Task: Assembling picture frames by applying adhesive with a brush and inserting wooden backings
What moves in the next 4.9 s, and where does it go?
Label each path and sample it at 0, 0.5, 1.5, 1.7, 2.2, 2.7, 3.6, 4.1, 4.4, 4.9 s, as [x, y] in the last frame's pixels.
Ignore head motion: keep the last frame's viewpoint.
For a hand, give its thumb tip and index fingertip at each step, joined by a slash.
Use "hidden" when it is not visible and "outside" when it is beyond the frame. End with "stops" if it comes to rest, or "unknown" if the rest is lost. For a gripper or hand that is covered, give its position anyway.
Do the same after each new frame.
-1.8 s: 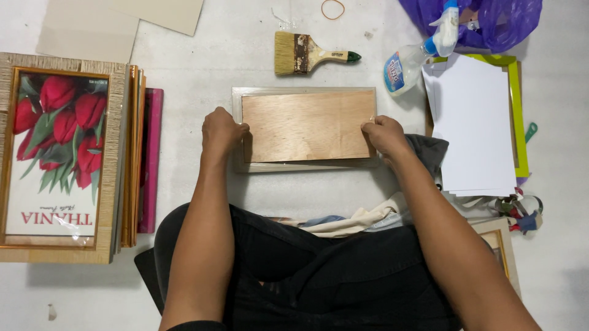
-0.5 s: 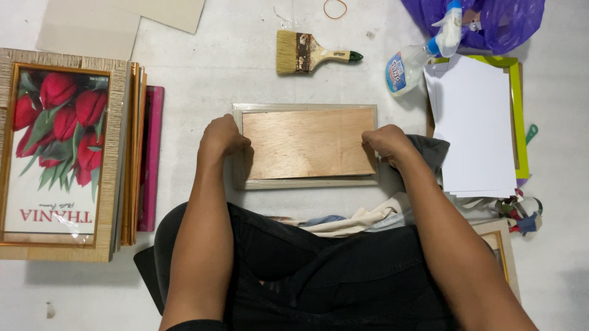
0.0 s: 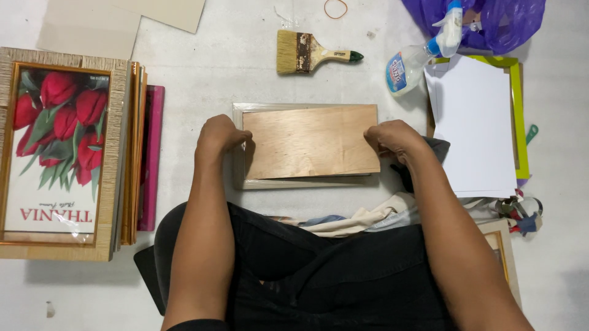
plywood backing board: [311, 141] [316, 138] [307, 124] [299, 121] [312, 141] [312, 129] [318, 126] [315, 133] [309, 132] [305, 134]
left hand: [249, 139]/[231, 135] [252, 131]/[229, 133] [254, 96]/[244, 112] [245, 95]/[234, 114] [259, 106]/[246, 120] [260, 100]/[246, 114] [262, 98]/[252, 117] [266, 102]/[248, 116] [262, 102]/[241, 115] [267, 103]/[247, 118]
right hand: [359, 130]/[378, 141] [377, 128]/[382, 131] [370, 117]/[372, 121] [394, 112]/[384, 117] [383, 143]/[394, 146] [275, 195]/[285, 169] [341, 187]/[368, 187] [409, 139]/[419, 116] [373, 150]/[373, 141] [355, 162]/[364, 157]

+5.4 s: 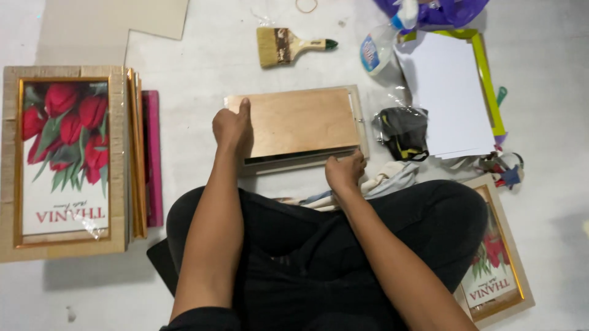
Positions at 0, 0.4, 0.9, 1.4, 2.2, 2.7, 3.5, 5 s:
plywood backing board: [294, 122] [298, 120] [298, 121] [298, 120] [300, 121] [304, 122] [317, 107] [433, 132]
white-backed picture insert sheet: [296, 155] [296, 155] [300, 154] [305, 152] [309, 156] [306, 119] [329, 107] [441, 131]
left hand: [252, 102]/[237, 120] [249, 102]/[236, 119] [248, 103]/[233, 120] [249, 103]/[234, 120] [247, 104]/[231, 121] [251, 107]/[234, 118] [218, 83]/[246, 106] [348, 117]/[344, 116]
right hand: [334, 160]/[355, 152] [311, 158]/[346, 149] [309, 162]/[338, 152] [304, 159]/[336, 149] [337, 153]/[368, 137] [350, 129]/[355, 129] [371, 119]/[372, 118] [478, 146]/[471, 135]

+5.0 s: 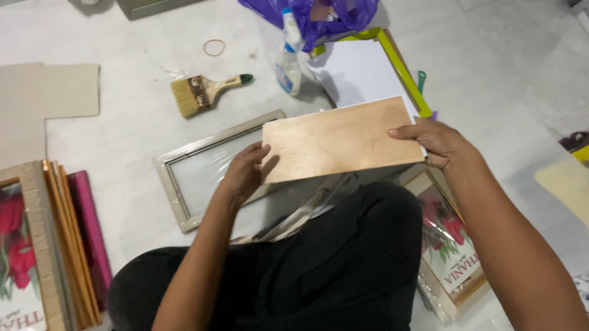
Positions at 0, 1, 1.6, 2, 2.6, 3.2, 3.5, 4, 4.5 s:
plywood backing board: [342, 140] hidden hidden hidden hidden [386, 128] stops
white-backed picture insert sheet: [350, 136] [372, 79] [361, 77] stops
wide paintbrush with green-tipped handle: [208, 91] [208, 91] [208, 91] [198, 90] [155, 104] [230, 133] [227, 100] [209, 131] [206, 142]
left hand: [267, 145]/[269, 142] [253, 171]/[243, 148] [165, 133]/[145, 126] [152, 134]/[134, 135] [157, 119]/[162, 120] [180, 129]/[179, 130] [161, 128]/[160, 136] [124, 129]/[125, 136] [115, 132]/[119, 141]
right hand: [399, 137]/[393, 127] [405, 122]/[385, 104] [301, 135]/[304, 119] [241, 93]/[236, 69] [212, 88]/[213, 77] [248, 143]/[257, 136] [251, 108]/[247, 102] [243, 138]/[240, 131] [232, 141]/[239, 139]

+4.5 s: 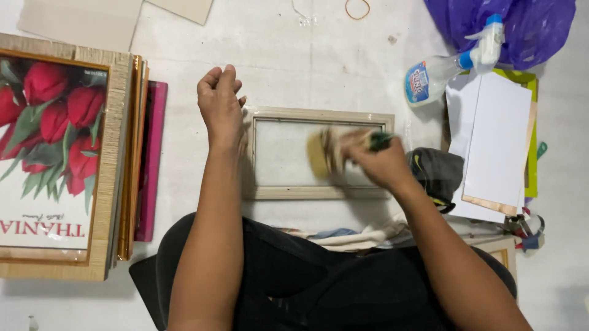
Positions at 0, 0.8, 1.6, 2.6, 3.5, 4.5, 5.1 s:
wide paintbrush with green-tipped handle: [345, 149] [315, 144] [260, 140] [253, 169] [409, 143] [390, 152] [385, 152]
left hand: [230, 69]/[218, 72] [216, 73]/[205, 76] [211, 72]/[203, 75] [216, 72]/[206, 76] [248, 78]/[241, 78] [257, 89]/[248, 87] [254, 88]/[246, 86]
right hand: [352, 148]/[354, 146] [321, 147]/[323, 139] [288, 132]/[285, 122] [275, 153]/[275, 152] [402, 134]/[404, 130] [373, 140]/[376, 148] [364, 147]/[366, 139]

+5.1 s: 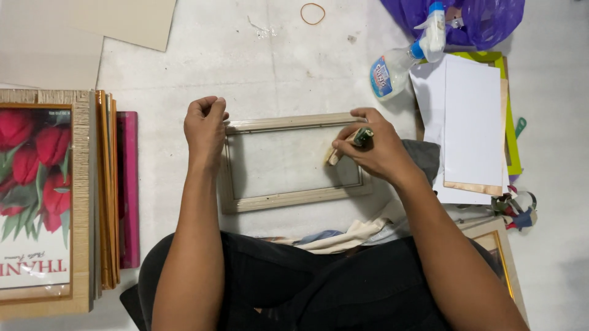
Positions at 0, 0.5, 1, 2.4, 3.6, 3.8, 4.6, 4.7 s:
wide paintbrush with green-tipped handle: [346, 148] [338, 164] [340, 168] [337, 130] [325, 159] [322, 146] [335, 130] [321, 160]
left hand: [223, 102]/[217, 101] [224, 103]/[219, 103] [231, 103]/[235, 107] [267, 118]/[262, 108] [317, 183]/[310, 177] [310, 166]/[309, 140] [211, 96]/[193, 97] [208, 95]/[190, 96]
right hand: [336, 145]/[339, 137] [337, 173]/[337, 162] [346, 178]/[342, 166] [340, 142]/[339, 129] [325, 173]/[332, 173] [322, 156]/[325, 150] [332, 134]/[332, 132] [322, 169]/[318, 158]

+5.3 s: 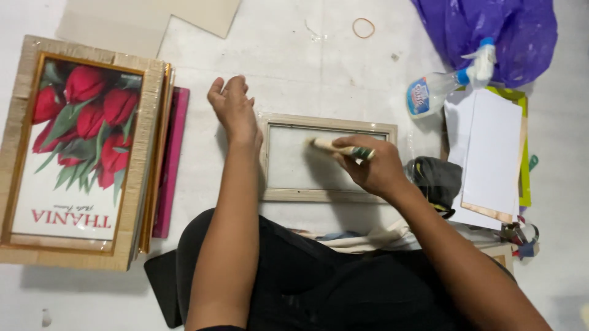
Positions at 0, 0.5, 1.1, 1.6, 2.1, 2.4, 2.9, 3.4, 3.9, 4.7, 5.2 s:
wide paintbrush with green-tipped handle: [338, 148] [289, 165] [299, 164] [314, 146] [385, 154] [400, 124] [385, 165] [381, 142] [368, 152] [353, 165] [342, 155]
left hand: [242, 79]/[218, 82] [242, 79]/[219, 82] [233, 75]/[218, 77] [241, 76]/[226, 78] [249, 79]/[234, 80] [254, 83]/[238, 83] [262, 81]/[247, 82] [287, 93]/[278, 92] [287, 93]/[279, 90] [292, 99]/[283, 95] [289, 92]/[272, 84]
right hand: [338, 153]/[335, 145] [287, 170]/[294, 171] [296, 152]/[298, 156] [316, 139]/[318, 130] [384, 153]/[388, 149] [394, 133]/[396, 121] [385, 169]/[383, 158] [383, 149]/[383, 146] [372, 159]/[368, 152] [354, 163]/[351, 153] [344, 158]/[337, 153]

